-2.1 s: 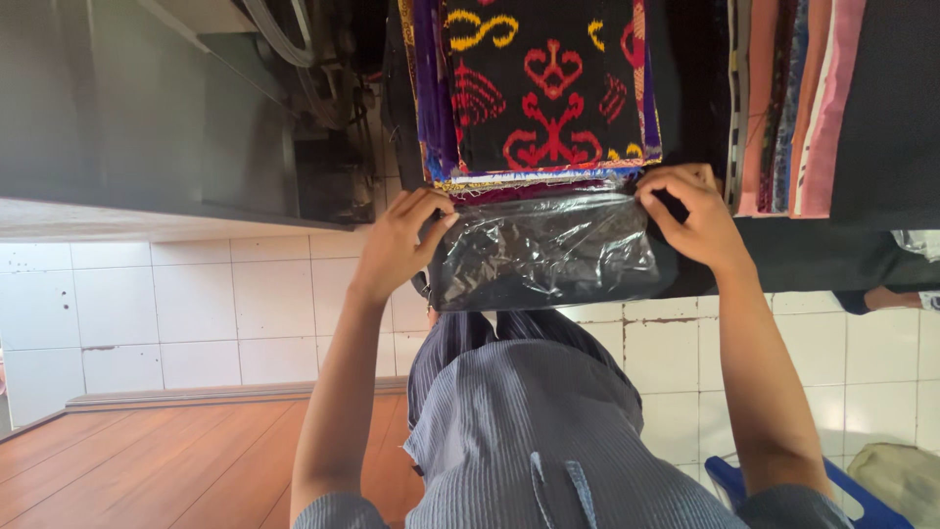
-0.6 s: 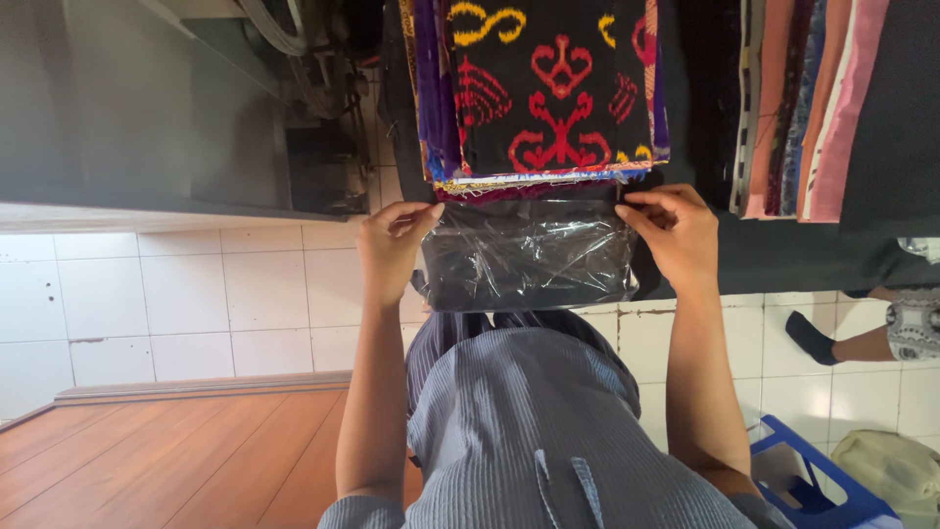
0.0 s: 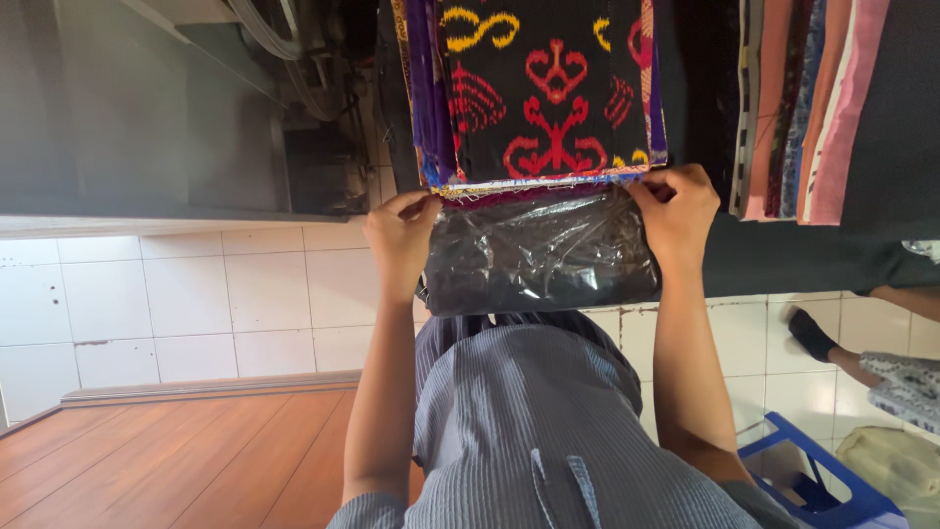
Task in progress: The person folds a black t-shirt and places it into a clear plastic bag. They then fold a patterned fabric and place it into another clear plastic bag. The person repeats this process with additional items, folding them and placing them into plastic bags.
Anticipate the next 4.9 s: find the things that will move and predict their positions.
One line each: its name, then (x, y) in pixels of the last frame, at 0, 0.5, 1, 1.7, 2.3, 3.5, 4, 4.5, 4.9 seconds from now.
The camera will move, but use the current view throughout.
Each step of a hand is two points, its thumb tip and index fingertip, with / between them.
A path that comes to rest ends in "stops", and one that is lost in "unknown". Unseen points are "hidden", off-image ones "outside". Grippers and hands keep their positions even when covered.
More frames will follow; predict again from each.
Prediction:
clear plastic bag: (538, 253) (539, 244) (537, 249) (535, 250) (534, 244) (533, 237) (534, 235) (545, 232) (557, 234)
left hand: (435, 198)/(427, 189) (429, 161)/(423, 152) (429, 180)/(421, 164) (442, 210)/(439, 196) (438, 212)/(443, 197) (429, 188)/(433, 179) (434, 184)/(432, 181) (446, 184)/(438, 180) (457, 186)/(446, 182)
right hand: (631, 184)/(646, 181) (652, 155)/(660, 139) (649, 175)/(653, 154) (638, 184)/(644, 175) (626, 181)/(631, 168) (627, 178)/(635, 171) (648, 163)/(648, 160) (649, 162)/(661, 158) (668, 146)/(677, 126)

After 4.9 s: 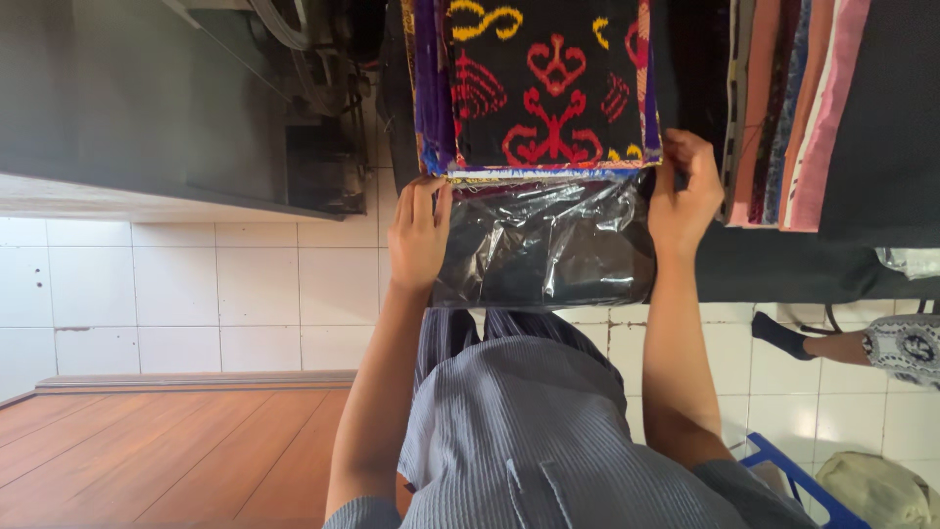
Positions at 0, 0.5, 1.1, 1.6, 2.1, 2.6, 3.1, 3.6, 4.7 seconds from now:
clear plastic bag: (546, 241) (531, 251) (531, 247) (524, 264) (523, 276) (533, 264) (553, 268) (551, 250) (514, 180)
left hand: (447, 188)/(436, 184) (417, 200)/(416, 203) (438, 218)/(409, 199) (430, 237)/(435, 231) (417, 229)/(428, 222) (399, 220)/(418, 214) (430, 218)/(441, 217) (424, 279)/(425, 185) (413, 240)/(432, 224)
right hand: (662, 156)/(671, 137) (644, 171)/(659, 153) (619, 204)/(654, 174) (628, 267)/(616, 263) (646, 284)/(644, 279) (640, 257)/(667, 229) (661, 245)/(668, 212) (671, 216)/(686, 184) (630, 209)/(625, 176)

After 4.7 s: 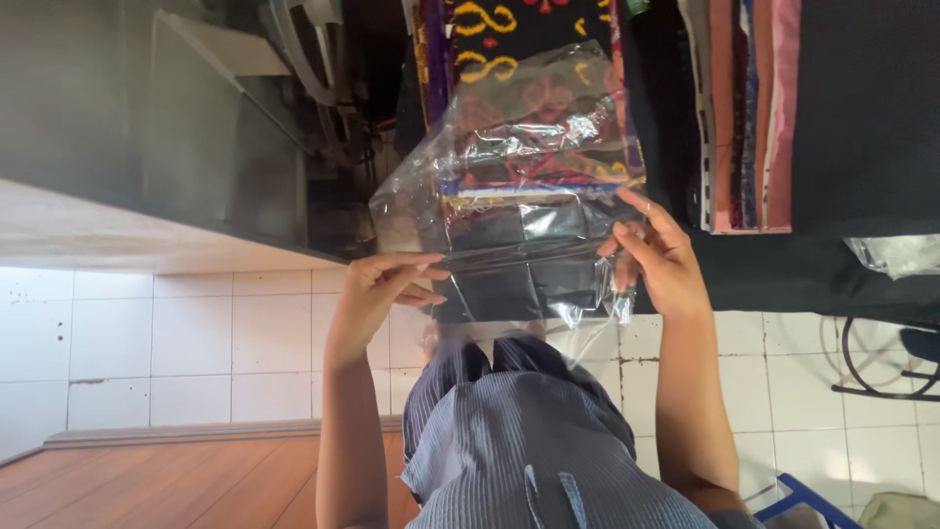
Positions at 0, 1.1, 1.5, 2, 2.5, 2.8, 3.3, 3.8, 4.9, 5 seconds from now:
clear plastic bag: (514, 206) (506, 285) (515, 276) (550, 179) (516, 125) (522, 147) (549, 190) (555, 205) (559, 180) (554, 181)
left hand: (420, 262)/(438, 247) (427, 224)/(443, 221) (423, 229)/(441, 217) (435, 172)/(423, 93) (403, 89)/(371, 15) (408, 174)/(399, 127) (443, 228)/(455, 206) (446, 235)/(444, 220) (433, 212)/(441, 223) (431, 213)/(439, 224)
right hand: (625, 232)/(619, 201) (628, 295)/(584, 298) (641, 253)/(627, 243) (649, 124)/(661, 68) (618, 143)/(646, 72) (622, 169)/(639, 121) (658, 217)/(655, 191) (652, 236)/(653, 221) (689, 197)/(688, 177) (692, 202)/(688, 184)

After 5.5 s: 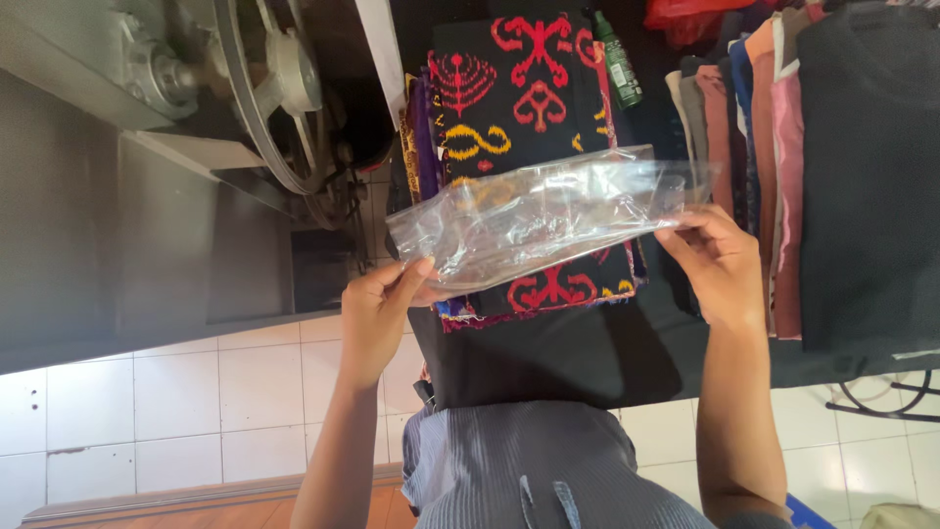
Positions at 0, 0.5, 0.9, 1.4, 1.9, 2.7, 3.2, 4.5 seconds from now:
clear plastic bag: (543, 220) (551, 225) (545, 229) (541, 240) (547, 269) (557, 222) (560, 210) (541, 230)
left hand: (426, 266)/(432, 271) (435, 271)/(447, 279) (445, 295)/(454, 296) (472, 357)/(451, 355) (487, 296)/(516, 276) (525, 254)/(493, 205) (533, 219)/(510, 199) (495, 266)/(493, 251)
right hand: (662, 240)/(668, 223) (707, 214)/(697, 197) (489, 329)/(507, 237) (543, 310)/(526, 277) (564, 338)/(555, 305) (614, 250)/(622, 234) (602, 221)/(609, 209) (590, 270)/(591, 262)

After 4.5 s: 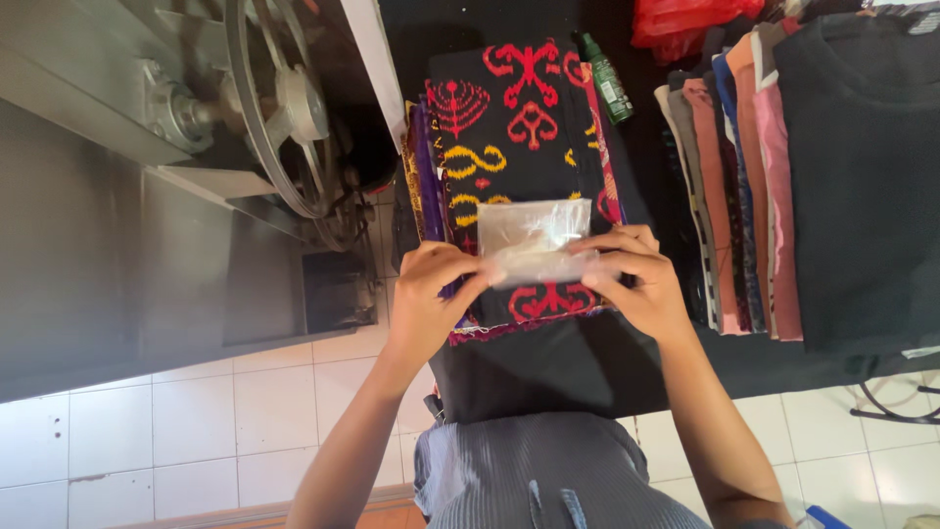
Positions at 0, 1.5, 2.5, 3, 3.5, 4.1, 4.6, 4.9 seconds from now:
clear plastic bag: (535, 242) (624, 284) (826, 300) (752, 294) (750, 277) (732, 261) (719, 247) hidden
left hand: (489, 280)/(486, 265) (599, 279)/(591, 247) (793, 306)/(795, 270) (708, 260)/(743, 224) (695, 270)/(737, 241) (726, 287)/(724, 241) (707, 265)/(711, 235) (716, 265)/(715, 252)
right hand: (586, 281)/(587, 273) (657, 302)/(672, 273) (870, 325)/(876, 310) (802, 309)/(795, 291) (788, 292)/(793, 287) (728, 280)/(748, 248) (735, 254)/(750, 232) (703, 224)/(722, 189)

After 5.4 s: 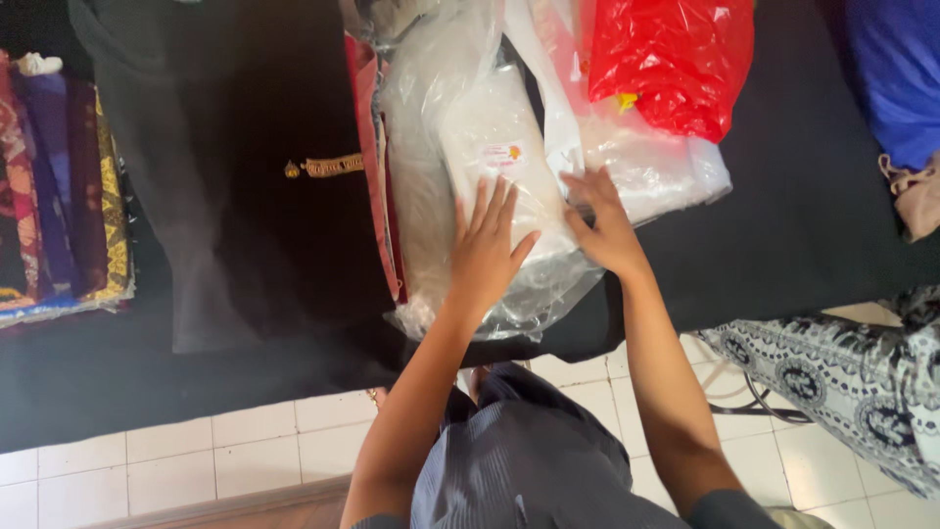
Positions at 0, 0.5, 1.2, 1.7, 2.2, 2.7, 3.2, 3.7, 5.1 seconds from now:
labelled pack of clear plastic bags: (624, 140) (632, 134) (538, 220) (509, 232) (496, 229) (507, 205) (547, 186) (568, 171) (502, 174)
left hand: (537, 235)/(511, 187) (536, 272)/(506, 198) (483, 250)/(451, 210) (458, 266)/(450, 240) (437, 273)/(431, 249) (463, 260)/(444, 230) (573, 246)/(560, 197) (512, 227)/(489, 192) (488, 233)/(466, 200)
right hand: (565, 215)/(564, 174) (599, 189)/(603, 166) (527, 328)/(513, 321) (563, 291)/(584, 250) (550, 260)/(561, 230) (574, 239)/(590, 204) (601, 267)/(611, 238) (616, 247)/(617, 229) (534, 257)/(542, 214)

